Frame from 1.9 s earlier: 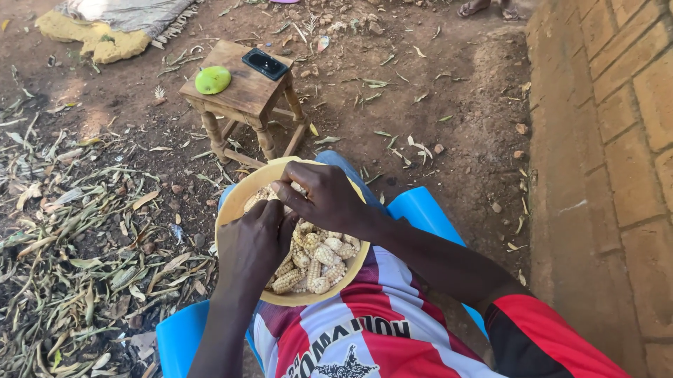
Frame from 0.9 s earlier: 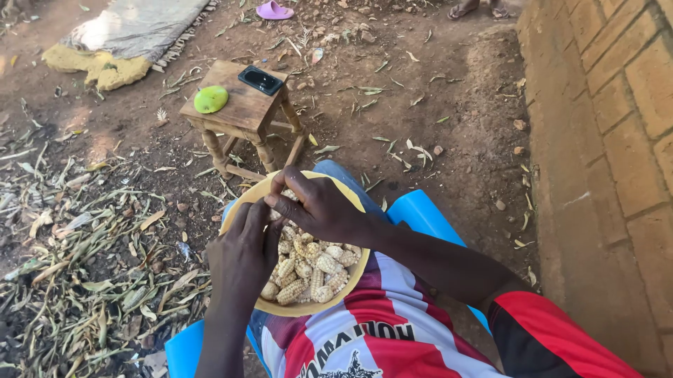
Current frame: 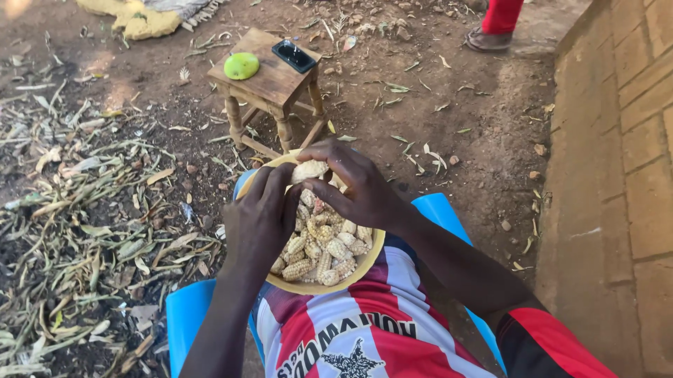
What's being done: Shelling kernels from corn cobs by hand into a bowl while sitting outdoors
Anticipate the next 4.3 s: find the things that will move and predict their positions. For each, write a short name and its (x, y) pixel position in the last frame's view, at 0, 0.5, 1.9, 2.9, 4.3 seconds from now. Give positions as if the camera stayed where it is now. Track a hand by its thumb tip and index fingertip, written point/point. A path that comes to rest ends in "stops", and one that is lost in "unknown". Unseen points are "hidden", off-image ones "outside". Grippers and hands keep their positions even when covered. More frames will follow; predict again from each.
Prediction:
pale slender corn cob piece: (309, 170) (314, 171) (304, 168) (301, 191) hidden
left hand: (302, 186)/(294, 166) (310, 192)/(299, 172) (295, 185)/(290, 168) (290, 232)/(287, 216) (296, 234)/(300, 231)
right hand: (304, 180)/(300, 154) (299, 182)/(302, 158) (305, 177)/(304, 150) (316, 193)/(311, 175) (311, 207)/(313, 192)

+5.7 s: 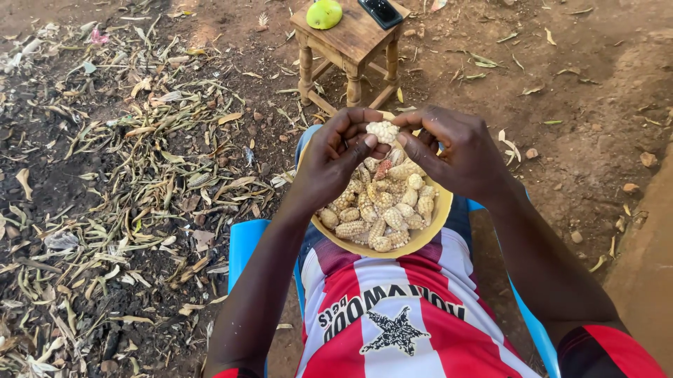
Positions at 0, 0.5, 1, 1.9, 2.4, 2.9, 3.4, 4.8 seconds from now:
short white corn cob piece: (383, 132) (382, 136) (378, 140) (381, 139) (384, 138) (383, 142) (382, 145) (391, 150)
left hand: (377, 138)/(383, 113) (390, 147)/(384, 116) (378, 148)/(379, 124) (380, 146)/(385, 117) (384, 147)/(391, 119) (385, 149)/(392, 125) (388, 149)/(396, 127) (395, 155)/(405, 135)
right hand: (401, 134)/(396, 124) (396, 138)/(386, 128) (394, 144)/(385, 139) (397, 139)/(389, 137) (404, 133)/(394, 131) (395, 145)/(391, 141) (394, 145)/(397, 149) (401, 143)/(407, 151)

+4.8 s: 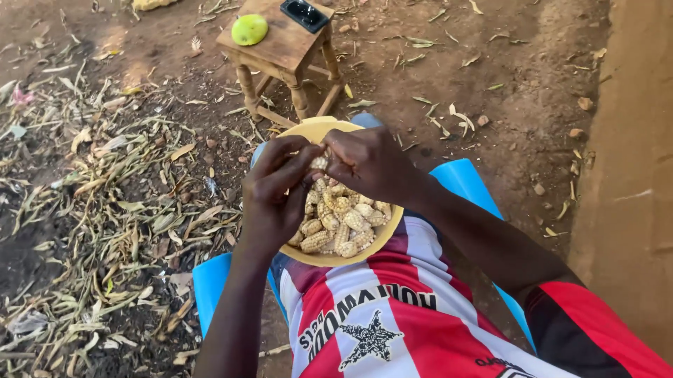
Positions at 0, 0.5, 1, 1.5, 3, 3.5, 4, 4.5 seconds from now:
short white corn cob piece: (319, 163) (304, 150) (307, 155) (316, 164) (300, 151) (314, 156) (299, 152) (306, 154)
left hand: (320, 168)/(324, 147) (308, 156)/(303, 131) (310, 161)/(307, 139) (318, 172)/(319, 154) (299, 156)/(299, 134) (310, 162)/(312, 142) (308, 161)/(298, 132) (317, 164)/(301, 133)
right hand: (329, 153)/(337, 159) (322, 142)/(311, 125) (322, 158)/(312, 148) (329, 152)/(325, 151) (317, 146)/(299, 129) (329, 152)/(319, 146) (315, 155)/(300, 138) (321, 159)/(313, 143)

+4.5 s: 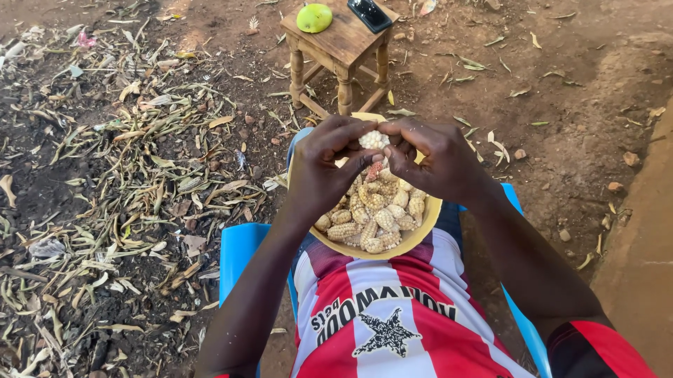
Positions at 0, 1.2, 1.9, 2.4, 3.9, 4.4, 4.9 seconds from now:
right hand: (385, 148)/(381, 130) (384, 141)/(378, 131) (388, 134)/(375, 127) (396, 138)/(387, 137) (390, 131)/(376, 122) (384, 134)/(377, 129) (382, 137)/(385, 138)

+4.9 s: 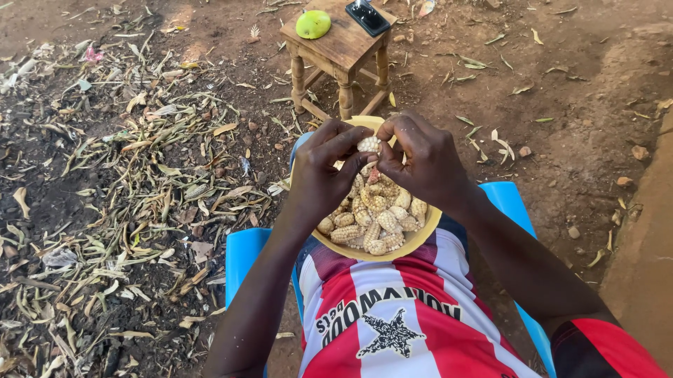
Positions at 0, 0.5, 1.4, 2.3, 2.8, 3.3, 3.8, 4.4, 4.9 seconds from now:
short white corn cob piece: (369, 145) (366, 143) (363, 143) (374, 147) (356, 126) (373, 142) (373, 144) (377, 140) (376, 139)
left hand: (374, 151)/(373, 131) (372, 151)/(368, 132) (363, 151)/(370, 133) (376, 154)/(385, 134) (351, 138)/(345, 103) (376, 151)/(374, 121) (380, 156)/(376, 128) (374, 146)/(377, 125) (375, 147)/(377, 123)
right hand: (379, 140)/(382, 141) (381, 142)/(381, 141) (378, 143)/(377, 142) (376, 145)/(381, 146) (390, 135)/(394, 132) (382, 163)/(381, 142) (385, 158)/(377, 143) (393, 143)/(380, 144) (387, 143)/(372, 155)

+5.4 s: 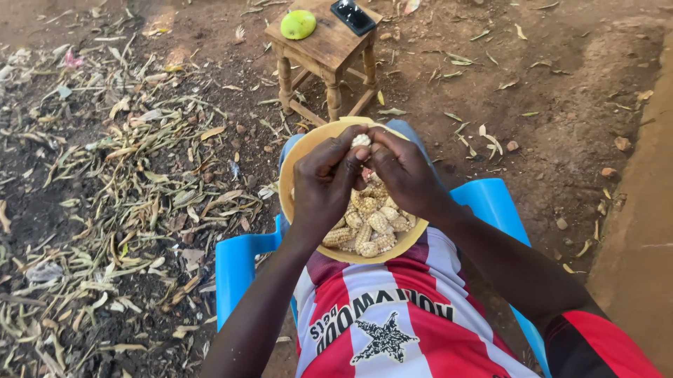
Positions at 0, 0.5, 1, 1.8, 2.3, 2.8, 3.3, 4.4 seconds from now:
left hand: (361, 150)/(362, 126) (361, 150)/(369, 126) (376, 154)/(377, 125) (371, 151)/(372, 127) (372, 152)/(376, 127) (364, 148)/(373, 124) (366, 150)/(374, 124) (359, 149)/(359, 115)
right hand: (370, 143)/(350, 152) (377, 142)/(354, 140) (375, 148)/(355, 140) (377, 142)/(358, 147) (375, 146)/(352, 143) (375, 142)/(356, 131) (372, 143)/(353, 134) (367, 143)/(350, 144)

